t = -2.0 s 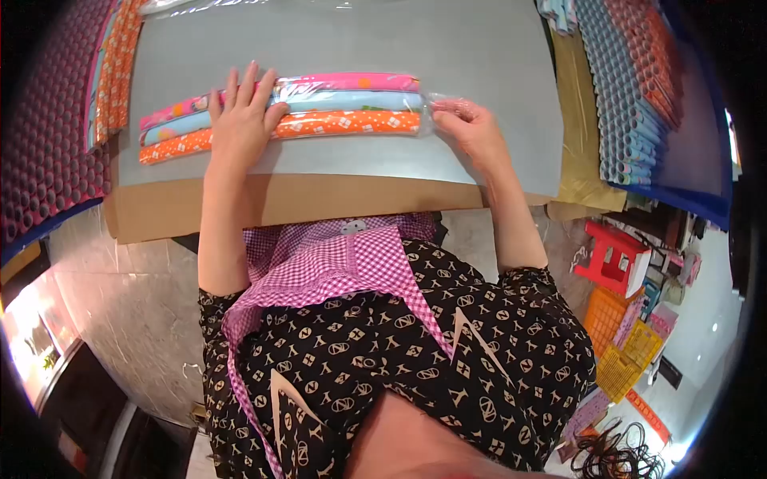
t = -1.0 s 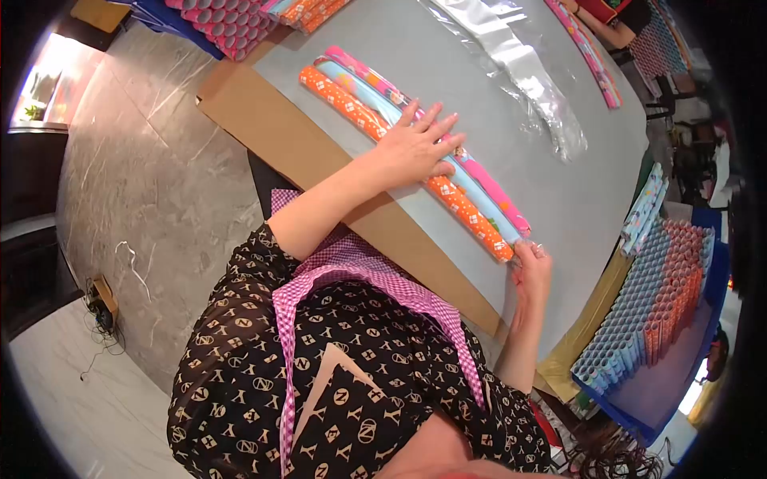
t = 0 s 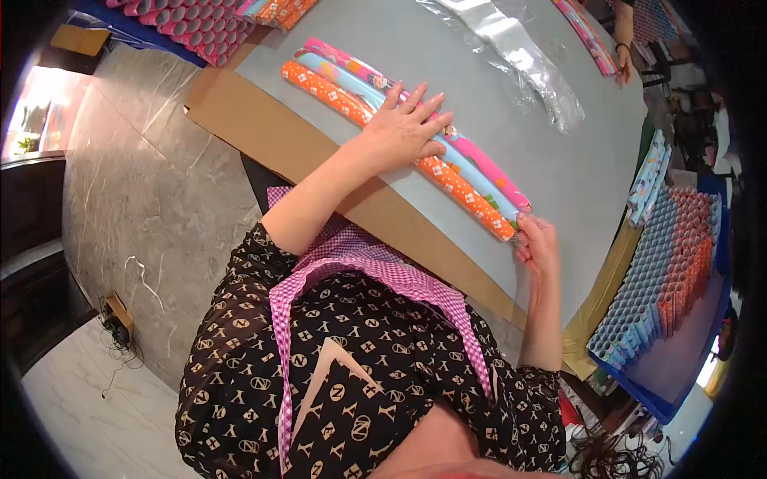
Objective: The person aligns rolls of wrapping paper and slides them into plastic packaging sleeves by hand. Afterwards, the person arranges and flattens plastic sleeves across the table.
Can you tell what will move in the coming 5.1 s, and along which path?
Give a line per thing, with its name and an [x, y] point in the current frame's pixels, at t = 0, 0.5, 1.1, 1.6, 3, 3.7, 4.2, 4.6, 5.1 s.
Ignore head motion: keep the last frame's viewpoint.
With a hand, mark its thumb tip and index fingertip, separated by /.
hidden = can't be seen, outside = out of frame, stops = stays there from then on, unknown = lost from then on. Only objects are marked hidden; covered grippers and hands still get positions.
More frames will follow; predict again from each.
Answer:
three wrapping paper rolls (pink, blue, orange) in a clear sleeve: [416, 129] [413, 130] [425, 141] [430, 146] [415, 130] [421, 141] [445, 167] [520, 230] [551, 299]
right hand: [522, 213]/[524, 230] [530, 206]/[525, 215] [525, 205]/[524, 218] [518, 219]/[515, 227] [542, 232]/[537, 235] [518, 240]/[529, 226] [518, 272]/[517, 281] [560, 324]/[555, 315] [563, 399]/[567, 381]

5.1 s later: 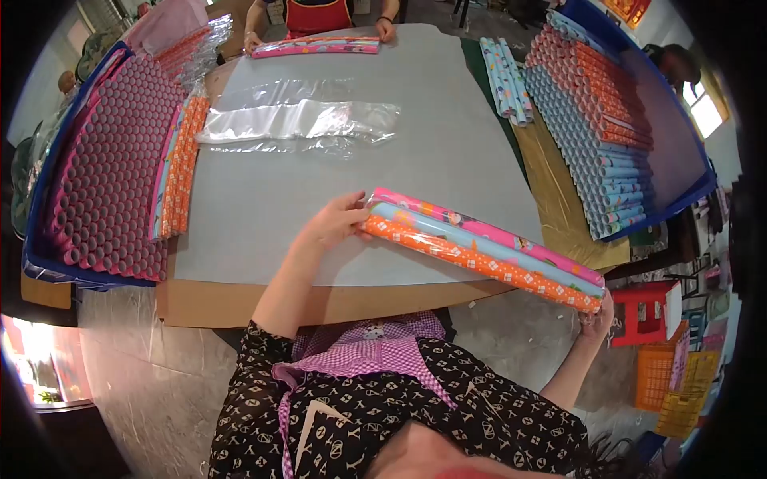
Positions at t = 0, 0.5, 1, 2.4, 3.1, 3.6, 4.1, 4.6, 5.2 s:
three wrapping paper rolls (pink, blue, orange) in a clear sleeve: [489, 249] [381, 227] [324, 219] [318, 227] [306, 224] [304, 224] [305, 230] [307, 222] [464, 235]
left hand: [367, 207]/[367, 196] [251, 238]/[255, 211] [199, 238]/[180, 193] [432, 242]/[433, 229] [435, 250]/[430, 245] [431, 240]/[431, 240] [430, 238]/[429, 235] [426, 241]/[428, 235] [342, 226]/[343, 214]
right hand: [605, 297]/[592, 282] [528, 220]/[519, 223] [487, 213]/[493, 226] [436, 232]/[445, 235] [447, 234]/[447, 245] [436, 244]/[437, 225] [456, 224]/[451, 222] [433, 240]/[431, 221] [567, 279]/[568, 285]

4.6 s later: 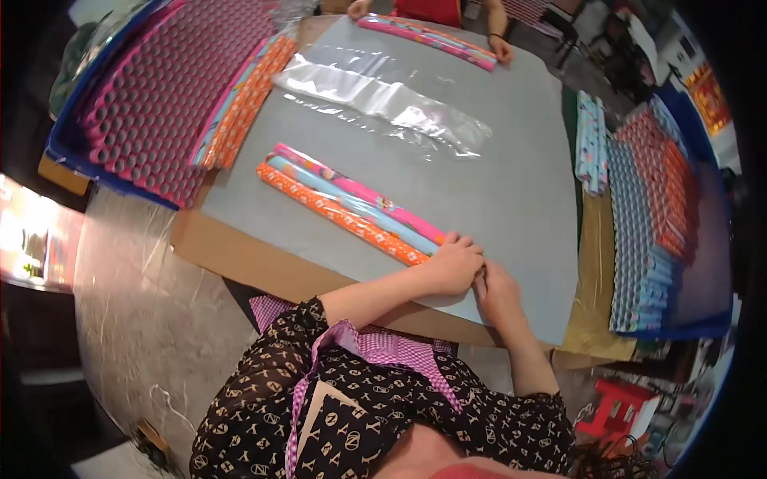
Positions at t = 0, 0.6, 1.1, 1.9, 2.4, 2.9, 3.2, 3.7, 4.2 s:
three wrapping paper rolls (pink, blue, orange) in a clear sleeve: [364, 211] [502, 279] [568, 237] [528, 124] [529, 109] stops
left hand: [471, 274]/[473, 269] [397, 229]/[403, 217] [415, 244]/[424, 230] [413, 243]/[424, 231] [414, 243]/[425, 231] [415, 243]/[425, 231] [414, 243]/[425, 232] [413, 243]/[425, 230] [408, 223]/[417, 208]
right hand: [477, 277]/[483, 258] [574, 358]/[572, 364] [576, 338]/[574, 344] [513, 174]/[516, 173] [510, 153]/[507, 149] [499, 143]/[499, 145] [496, 142]/[501, 153] [506, 155]/[515, 154] [520, 157]/[518, 153]

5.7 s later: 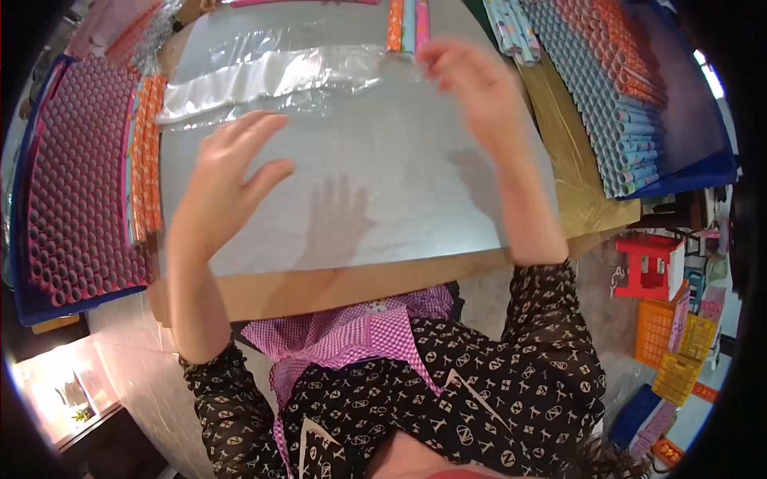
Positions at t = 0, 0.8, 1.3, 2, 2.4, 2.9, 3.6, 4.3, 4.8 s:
clear plastic sleeve: hidden [284, 68] [295, 116] [316, 149] [309, 156] [307, 150] [304, 147] [310, 129] [319, 126]
clear plastic sleeve: hidden hidden hidden [271, 158] [263, 182] [259, 208] [247, 222] [237, 223] [238, 228]
left hand: [285, 168]/[280, 119] [315, 63]/[314, 59] [396, 152]/[396, 135] [323, 167]/[302, 148] [292, 194]/[274, 180] [245, 212]/[232, 209] [226, 216]/[216, 212] [216, 220]/[202, 213] [210, 224]/[198, 214]
right hand: [452, 69]/[429, 62] [391, 159]/[384, 158] [414, 125]/[401, 123] [425, 133]/[424, 138] [429, 123]/[428, 132] [446, 108]/[440, 111] [452, 105]/[445, 116] [453, 108]/[446, 112] [454, 117]/[447, 116]

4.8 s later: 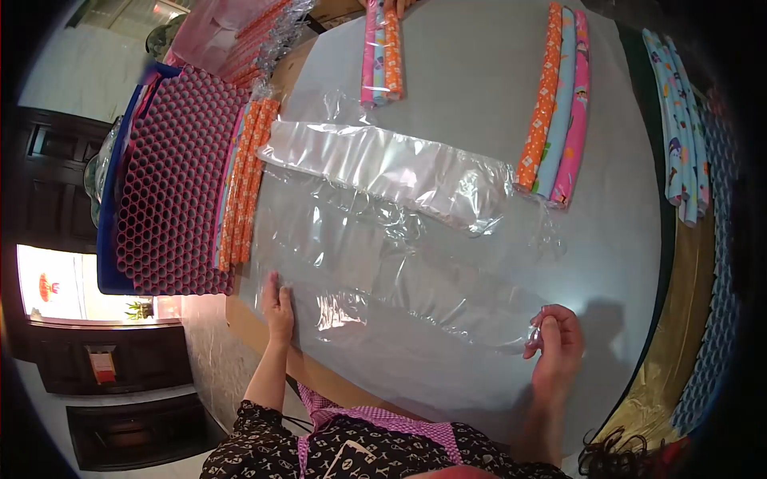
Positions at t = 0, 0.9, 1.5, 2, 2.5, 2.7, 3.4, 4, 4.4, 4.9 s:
clear plastic sleeve: [389, 273] [372, 275] [378, 273] [384, 273] [391, 273] [381, 269] [368, 268] [377, 269] stops
left hand: [283, 289]/[276, 273] [278, 289]/[273, 276] [280, 288]/[281, 281] [281, 288]/[282, 281] [281, 289]/[281, 278] [281, 290]/[277, 277] [259, 299]/[247, 279] [254, 311]/[248, 303] [252, 314]/[249, 307] [257, 317]/[250, 308]
right hand: [552, 318]/[545, 312] [543, 317]/[537, 310] [541, 317]/[536, 310] [544, 315]/[538, 309] [544, 315]/[539, 308] [542, 314]/[536, 307] [541, 305]/[548, 288] [594, 328]/[598, 313] [603, 313]/[603, 299] [641, 252]/[639, 244]

